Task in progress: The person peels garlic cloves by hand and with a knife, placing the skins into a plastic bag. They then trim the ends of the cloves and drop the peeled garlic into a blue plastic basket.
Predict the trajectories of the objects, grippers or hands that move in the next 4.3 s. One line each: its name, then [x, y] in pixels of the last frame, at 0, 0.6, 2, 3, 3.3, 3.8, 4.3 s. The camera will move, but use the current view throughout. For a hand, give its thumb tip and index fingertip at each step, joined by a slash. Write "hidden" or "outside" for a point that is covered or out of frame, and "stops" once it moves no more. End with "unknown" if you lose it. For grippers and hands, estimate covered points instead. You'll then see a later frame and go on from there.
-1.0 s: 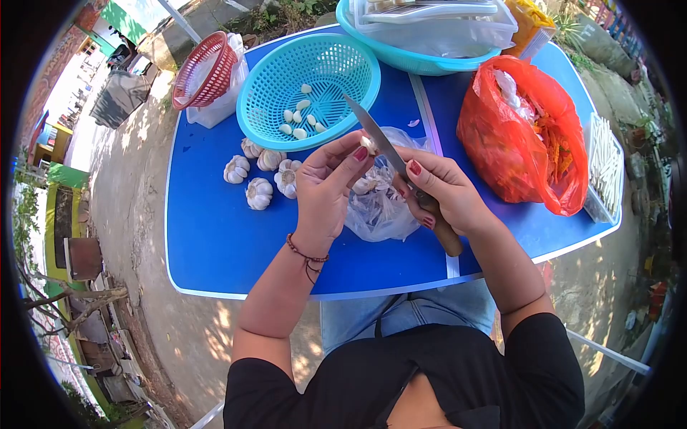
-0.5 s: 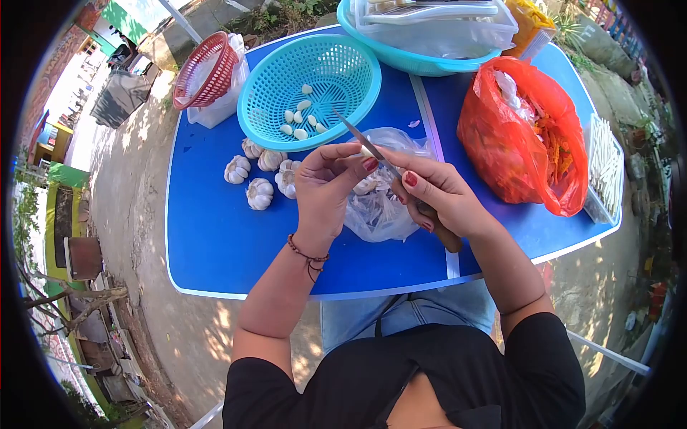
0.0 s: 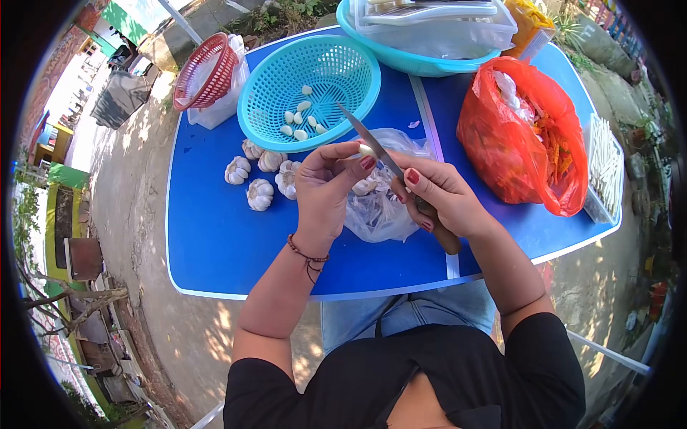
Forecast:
wooden-handled knife: [401, 179] [411, 170] [368, 142] [407, 170] [408, 176] [424, 155] [420, 159]
peeled white garlic clove: [366, 150] [363, 144] [314, 118] [309, 133] stops
unpeeled garlic clove: hidden hidden hidden [392, 181] [393, 185] [392, 164] [401, 171]
left hand: [364, 165]/[357, 144] [359, 154]/[355, 130] [308, 129]/[306, 118] [389, 177]/[390, 170] [387, 181]/[390, 177] [380, 174]/[387, 162] [393, 186]/[399, 162]
right hand: [411, 170]/[379, 151] [419, 155]/[397, 156] [362, 120]/[347, 101] [394, 192]/[409, 167] [399, 194]/[409, 183] [411, 172]/[408, 166] [403, 174]/[408, 160]

